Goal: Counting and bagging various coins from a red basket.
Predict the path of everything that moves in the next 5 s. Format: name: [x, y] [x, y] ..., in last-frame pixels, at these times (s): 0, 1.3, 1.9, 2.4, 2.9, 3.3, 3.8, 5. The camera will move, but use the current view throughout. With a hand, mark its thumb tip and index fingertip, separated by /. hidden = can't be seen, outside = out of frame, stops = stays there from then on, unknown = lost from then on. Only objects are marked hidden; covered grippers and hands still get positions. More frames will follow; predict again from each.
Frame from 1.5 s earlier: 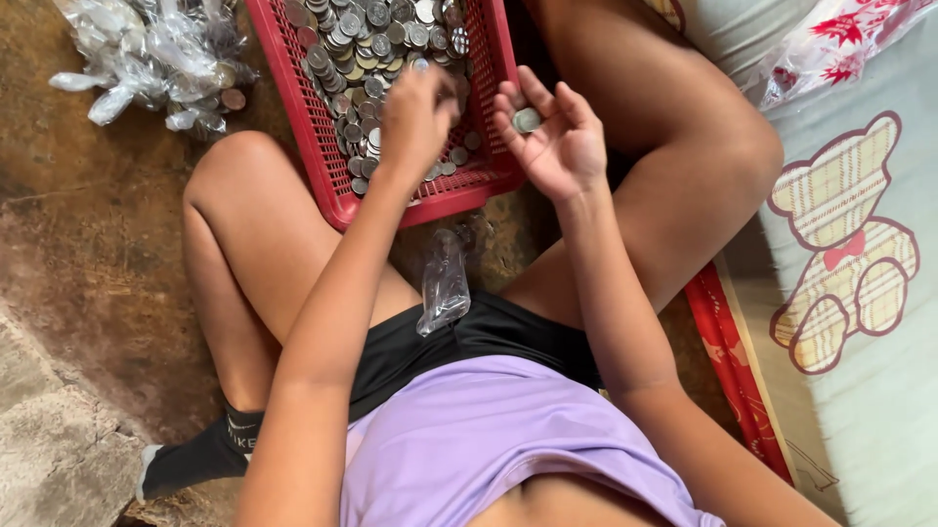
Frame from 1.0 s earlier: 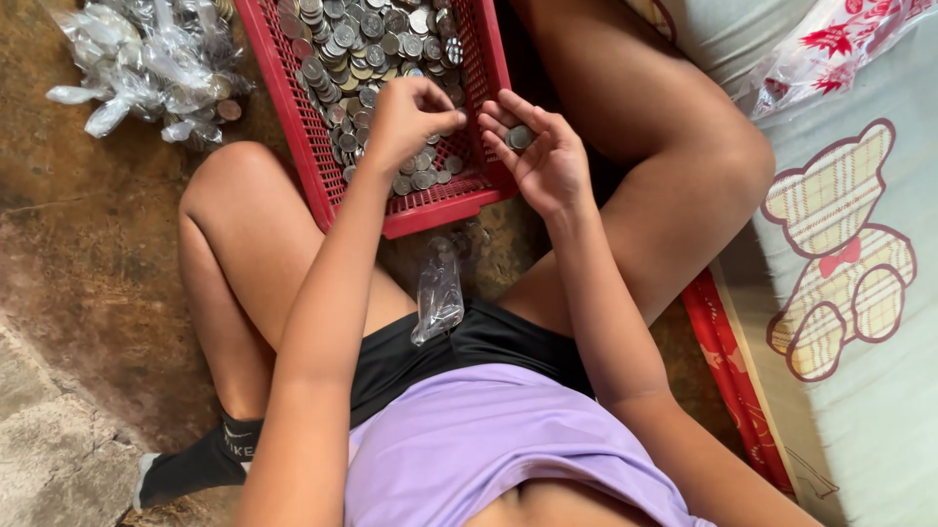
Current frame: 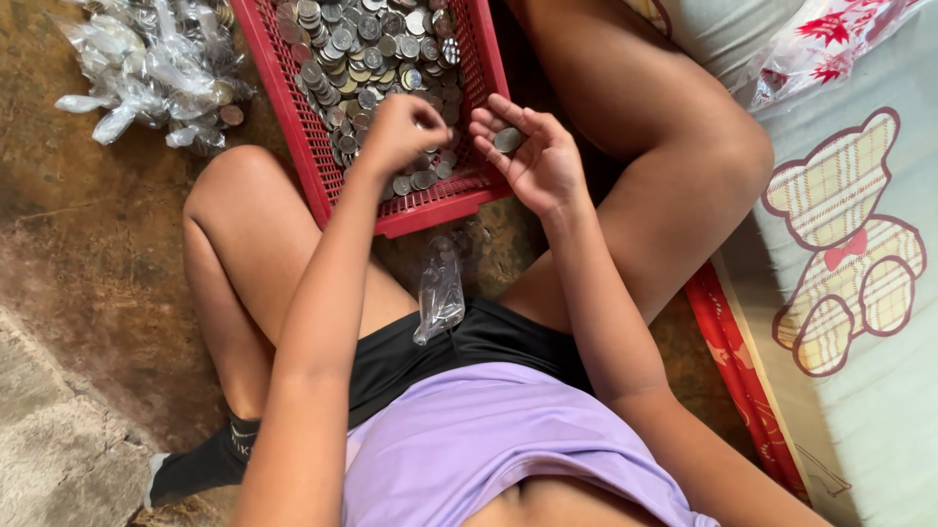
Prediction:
handful of silver coins: [507, 139] [504, 146] [476, 155] [490, 151] [472, 160] [488, 155] [489, 156] [505, 144]
left hand: [447, 140]/[443, 135] [447, 129]/[444, 128] [465, 129]/[464, 123] [408, 171]/[432, 159] [465, 140]/[473, 115] [422, 179]/[435, 167] [425, 134]/[425, 128] [446, 115]/[441, 118]
right hand: [530, 109]/[494, 98] [523, 119]/[486, 111] [500, 121]/[460, 122] [513, 120]/[476, 115] [497, 123]/[458, 128] [504, 122]/[472, 125] [499, 127]/[470, 122] [525, 116]/[490, 107]

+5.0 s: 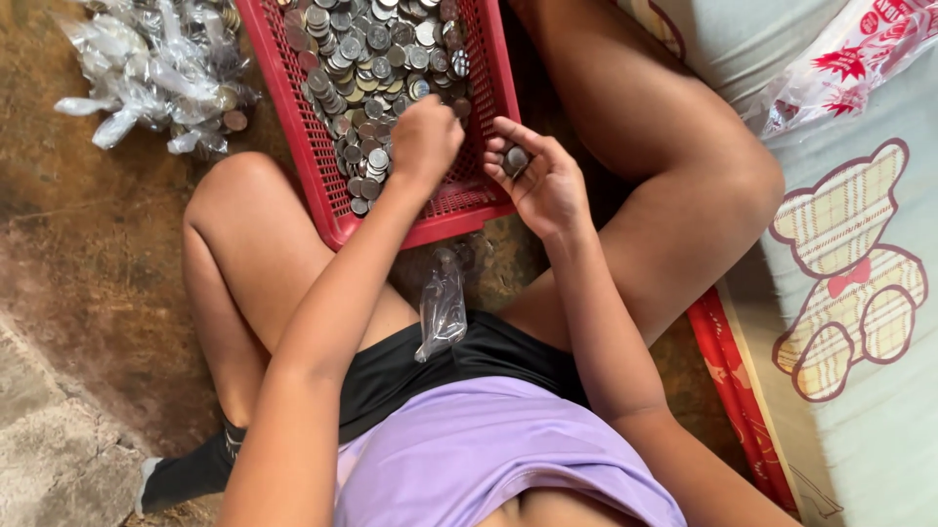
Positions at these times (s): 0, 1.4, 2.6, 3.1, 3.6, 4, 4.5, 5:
small clear plastic bag: [443, 305] [443, 305] hidden [439, 280] [419, 307] stops
handful of silver coins: [513, 160] [479, 179] [472, 302] hidden hidden hidden hidden hidden
handful of mixed coins: hidden hidden hidden hidden hidden hidden [453, 141] [456, 191]
left hand: [454, 123]/[448, 126] [480, 179]/[469, 159] [458, 296]/[470, 257] [429, 291]/[436, 256] [458, 135]/[452, 127] [448, 121]/[450, 123] [438, 137]/[442, 145] [458, 185]/[445, 156]
right hand: [535, 133]/[499, 121] [503, 151]/[466, 145] [488, 275]/[465, 275] [501, 282]/[459, 276] [472, 203]/[462, 162] [476, 195]/[465, 168] [490, 159]/[466, 150] [479, 158]/[451, 161]

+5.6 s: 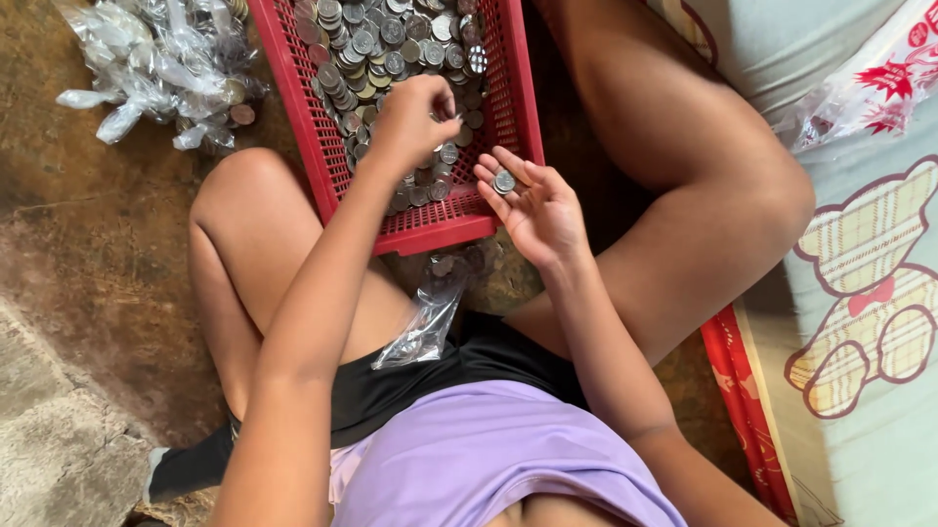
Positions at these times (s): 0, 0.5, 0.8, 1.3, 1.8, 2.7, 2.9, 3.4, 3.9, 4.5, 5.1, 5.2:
handful of mixed coins: [503, 181] [491, 198] [497, 204] [493, 185] [501, 193] [542, 109] [529, 107] [478, 133] [506, 125] [480, 130] [481, 131] [473, 135]
left hand: [451, 122]/[442, 109] [459, 108]/[453, 91] [468, 121]/[465, 110] [460, 123]/[462, 134] [465, 124]/[453, 99] [440, 136]/[438, 121] [437, 147]/[433, 140] [470, 123]/[471, 106] [419, 158]/[421, 147] [420, 105]/[417, 85] [420, 115]/[405, 113] [438, 115]/[422, 109]
right hand: [532, 163]/[495, 150] [508, 181]/[480, 162] [506, 186]/[477, 166] [516, 162]/[477, 151] [512, 166]/[490, 154] [541, 59]/[549, 92] [530, 66]/[522, 94] [492, 90]/[458, 86] [507, 79]/[504, 103] [481, 88]/[472, 108] [488, 94]/[466, 95] [485, 100]/[457, 96]

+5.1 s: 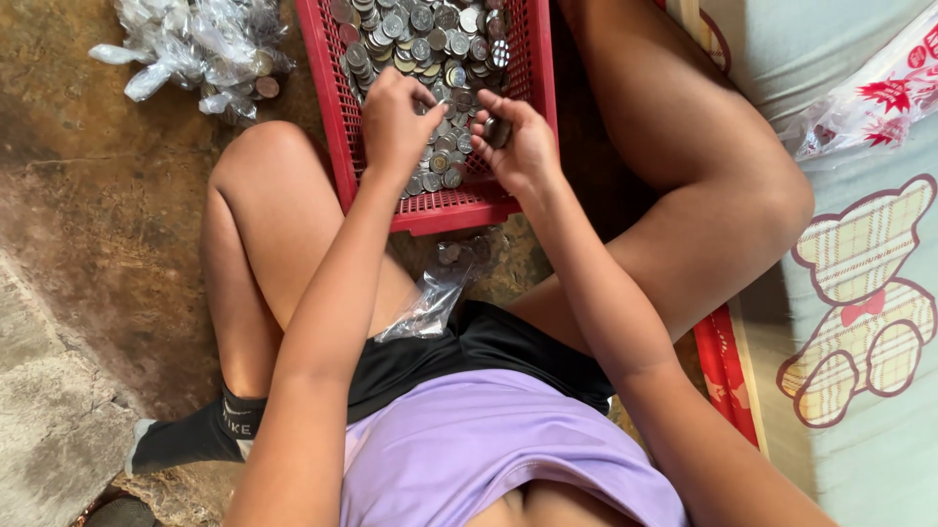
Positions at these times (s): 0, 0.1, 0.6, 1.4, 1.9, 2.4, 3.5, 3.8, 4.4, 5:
handful of mixed coins: [495, 132] [487, 135] [508, 131] [503, 131] [487, 136] [513, 130] [502, 165] [477, 272] [481, 301] hidden
left hand: [439, 113]/[425, 109] [458, 111]/[444, 105] [444, 145]/[442, 117] [440, 153]/[427, 140] [463, 118]/[461, 84] [446, 173]/[446, 149] [446, 178]/[424, 141] [409, 314]/[407, 296] [473, 277]/[466, 274] [441, 252]/[422, 255]
right hand: [505, 97]/[484, 97] [500, 104]/[475, 98] [510, 85]/[512, 116] [506, 94]/[498, 112] [497, 104]/[467, 105] [521, 92]/[510, 105] [495, 133]/[497, 145] [468, 224]/[479, 264] [510, 269]/[476, 272] [514, 253]/[484, 241]

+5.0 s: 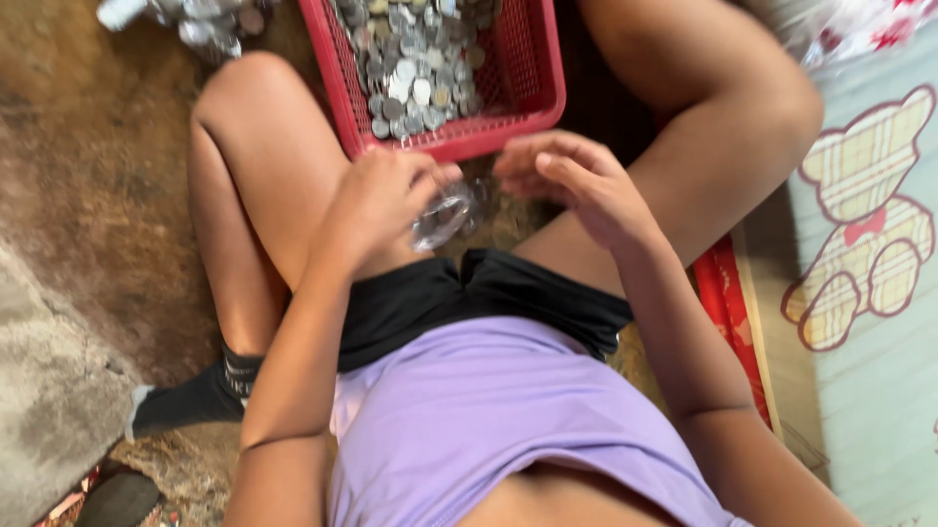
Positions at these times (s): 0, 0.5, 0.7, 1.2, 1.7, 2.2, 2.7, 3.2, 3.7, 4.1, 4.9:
left hand: [455, 176]/[434, 184] [462, 88]/[459, 76] [480, 86]/[466, 77] [450, 89]/[449, 67] [489, 75]/[475, 61] [454, 103]/[468, 80] [461, 89]/[455, 83] [477, 66]/[465, 64] [447, 83]/[436, 65] [476, 29]/[479, 26] [481, 37]/[486, 6]
right hand: [538, 162]/[502, 157] [508, 96]/[488, 43] [500, 82]/[491, 33] [514, 23]/[473, 29] [506, 38]/[476, 42] [511, 24]/[488, 35] [507, 27]/[485, 36] [511, 28]/[476, 29] [509, 27]/[481, 34] [509, 26]/[479, 36] [507, 31]/[474, 36]

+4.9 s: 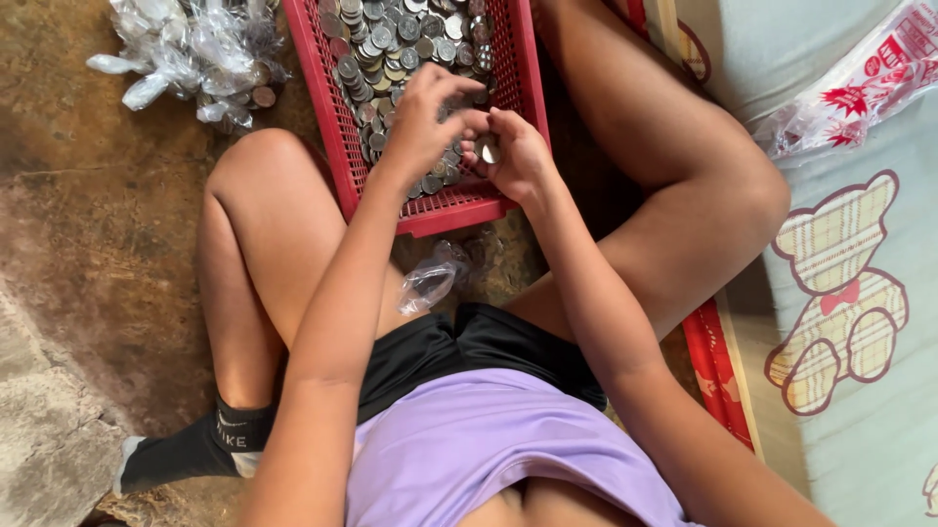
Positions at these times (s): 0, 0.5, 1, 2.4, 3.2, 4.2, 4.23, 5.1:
left hand: [473, 117]/[479, 92] [445, 140]/[443, 121] [486, 112]/[471, 84] [456, 158]/[442, 131] [475, 120]/[470, 122] [438, 164]/[439, 141] [438, 165]/[438, 140] [481, 144]/[474, 134]

